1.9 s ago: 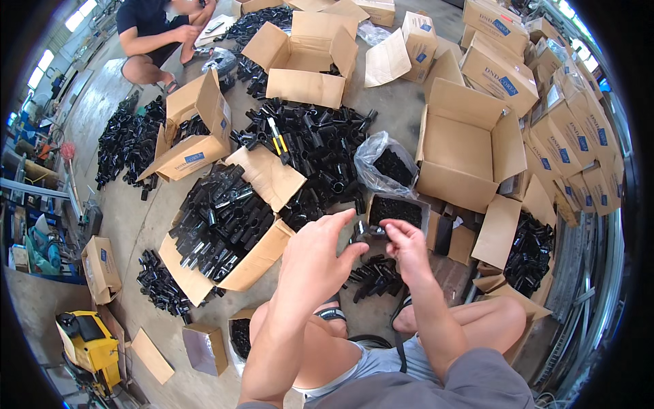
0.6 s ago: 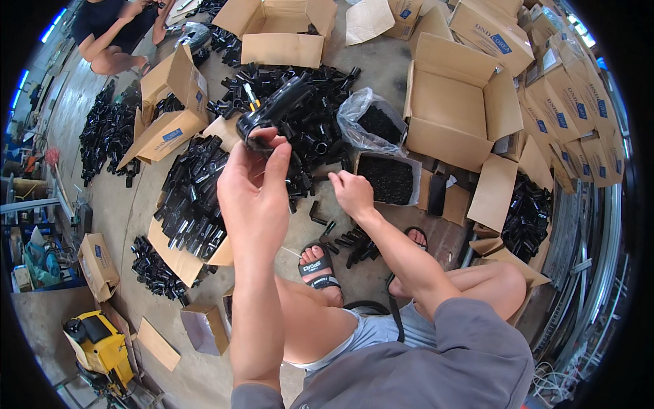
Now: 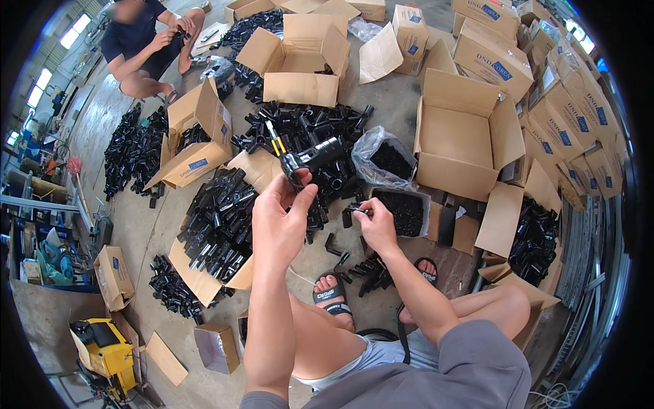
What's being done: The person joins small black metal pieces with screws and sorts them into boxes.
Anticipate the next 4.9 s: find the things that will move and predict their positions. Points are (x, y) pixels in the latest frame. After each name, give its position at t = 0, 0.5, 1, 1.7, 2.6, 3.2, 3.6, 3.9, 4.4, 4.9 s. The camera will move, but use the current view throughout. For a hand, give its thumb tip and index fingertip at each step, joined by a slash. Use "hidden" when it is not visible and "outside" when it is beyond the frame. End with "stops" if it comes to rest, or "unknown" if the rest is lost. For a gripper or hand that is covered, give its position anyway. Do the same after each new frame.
black metal pipe joint: (312, 160) (375, 187) (375, 199) (348, 179) (331, 182) (341, 176) (339, 171) (343, 174) (341, 187) (338, 184)
small black metal clamp half: (354, 214) (381, 195) (379, 202) hidden hidden hidden hidden hidden hidden hidden
small black screw: hidden hidden hidden hidden hidden hidden (391, 156) (385, 141) (353, 178) hidden
left hand: (312, 188)/(307, 176) (367, 217)/(367, 197) (370, 234)/(367, 221) (347, 210)/(337, 202) (327, 209)/(320, 194) (332, 201)/(322, 183) (330, 198)/(319, 184) (332, 200)/(320, 181) (334, 208)/(323, 185) (339, 207)/(325, 184)
right hand: (358, 214)/(363, 210) (393, 203)/(405, 170) (399, 208)/(402, 176) (394, 228)/(401, 222) (402, 187)/(404, 189) (383, 169)/(383, 165) (392, 158)/(391, 153) (396, 141)/(395, 135) (363, 170)/(367, 163) (354, 175)/(356, 165)

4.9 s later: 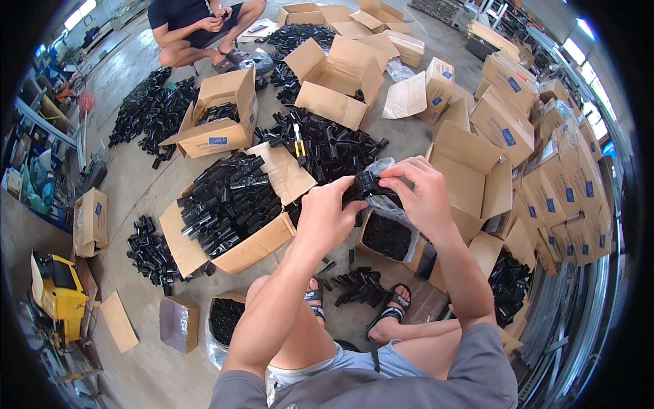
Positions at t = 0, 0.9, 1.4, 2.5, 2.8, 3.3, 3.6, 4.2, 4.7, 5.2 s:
black metal pipe joint: (370, 185) (377, 191) (376, 196) (349, 166) (346, 162) (346, 158) (356, 156) (348, 151) (352, 155) (358, 161)
left hand: (364, 205)/(357, 183) (373, 212)/(369, 174) (368, 192)/(369, 182) (336, 160)/(334, 156) (332, 159)/(329, 155) (333, 156)/(327, 149) (341, 161)/(334, 149) (347, 161)/(337, 148) (348, 166)/(340, 154) (358, 171)/(348, 156)
right hand: (386, 180)/(389, 174) (391, 195)/(386, 170) (385, 200)/(389, 169) (389, 242)/(392, 238) (389, 243)/(393, 240) (398, 178)/(399, 172) (380, 157)/(386, 149) (358, 161)/(364, 153) (362, 163)/(362, 158) (372, 164)/(368, 157)

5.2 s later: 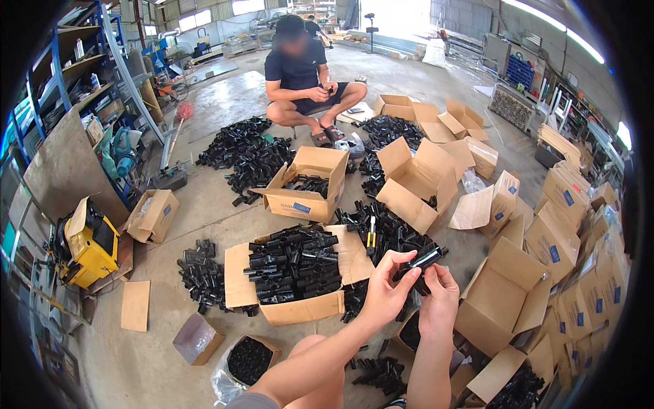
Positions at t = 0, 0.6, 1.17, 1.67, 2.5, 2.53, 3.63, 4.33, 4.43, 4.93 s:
black metal pipe joint: (420, 264) (426, 262) (425, 262) (427, 262) (427, 262) (427, 262) (412, 287) (411, 299) (407, 296) (401, 298)
left hand: (418, 272)/(414, 259) (418, 272)/(414, 261) (421, 273)/(416, 260) (419, 273)/(415, 261) (419, 273)/(416, 261) (419, 273)/(416, 261) (414, 285)/(416, 269) (408, 287)/(411, 279) (403, 284)/(406, 278) (398, 287)/(399, 279)
right hand: (430, 268)/(429, 262) (426, 275)/(429, 269) (427, 276)/(431, 267) (429, 273)/(428, 271) (429, 273)/(432, 268) (429, 273)/(432, 267) (418, 304)/(427, 285) outside outside (410, 342)/(407, 338)

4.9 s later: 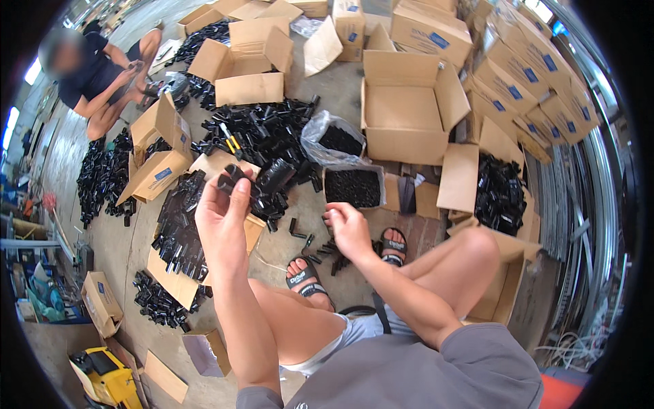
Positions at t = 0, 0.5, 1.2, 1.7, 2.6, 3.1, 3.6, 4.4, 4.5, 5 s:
black metal pipe joint: (257, 187) (242, 173) (238, 161) (253, 154) (285, 156) (288, 164) (303, 164) (291, 173) (286, 167) (277, 164)
small black screw: hidden hidden (320, 135) (274, 149) hidden hidden hidden hidden hidden hidden
left hand: (240, 179)/(240, 169) (229, 171)/(226, 165) (212, 162)/(230, 161) (216, 154)/(233, 148) (265, 167)/(253, 140) (253, 164)/(258, 145) (299, 185)/(287, 154) (274, 160)/(279, 161) (269, 157)/(277, 158) (259, 152)/(262, 152)
right hand: (335, 210)/(331, 206) (340, 139)/(346, 135) (325, 134)/(326, 130) (278, 150)/(282, 141) (321, 159)/(307, 141) (316, 168)/(317, 157) (329, 171)/(324, 163) (336, 150)/(333, 151) (345, 165)/(348, 169) (355, 196)/(357, 196)

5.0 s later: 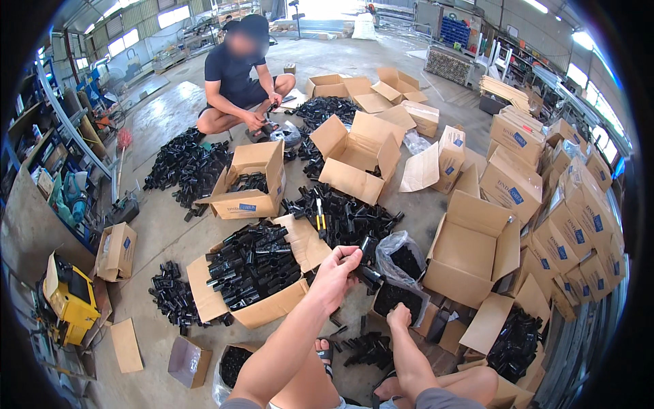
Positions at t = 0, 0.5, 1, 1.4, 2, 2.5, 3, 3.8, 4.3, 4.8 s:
black metal pipe joint: (366, 264) (362, 254) (363, 251) (359, 256) (352, 242) (351, 238) (356, 247) stops
left hand: (358, 250)/(359, 250) (356, 246)/(351, 240) (359, 252)/(351, 246) (355, 252)/(350, 243) (350, 247)/(343, 239) (348, 250)/(338, 243) (355, 254)/(348, 246) stops
right hand: (396, 310)/(397, 310) (400, 264)/(402, 258) (370, 256)/(371, 247) (372, 257)/(371, 249) (362, 250)/(361, 243) (358, 251)/(360, 242) (365, 258)/(366, 249) stops

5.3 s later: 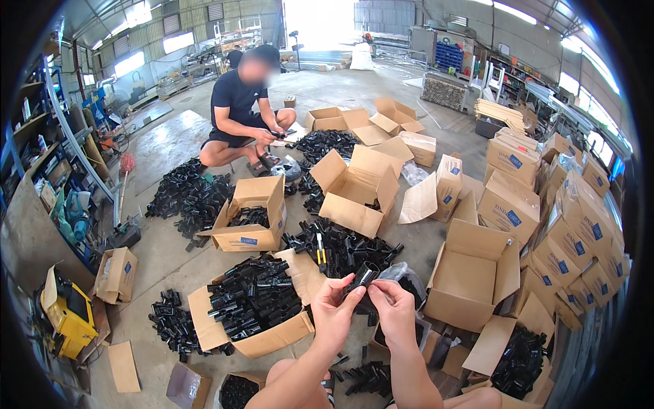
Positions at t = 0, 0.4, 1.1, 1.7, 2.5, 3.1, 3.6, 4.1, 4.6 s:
black metal pipe joint: (363, 280) (361, 280) (372, 281) (377, 283) (378, 283) (385, 314) (523, 395) outside hidden
left hand: (361, 289)/(353, 280) (362, 290)/(354, 280) (369, 295)/(362, 284) (373, 295)/(366, 284) (374, 295)/(368, 285) (391, 323)/(386, 295) (440, 383)/(454, 364) outside outside
right hand: (372, 287)/(368, 284) (369, 291)/(368, 286) (377, 294)/(376, 289) (381, 294)/(378, 292) (379, 296)/(382, 288) (410, 319)/(384, 301) (535, 393)/(526, 393) outside outside

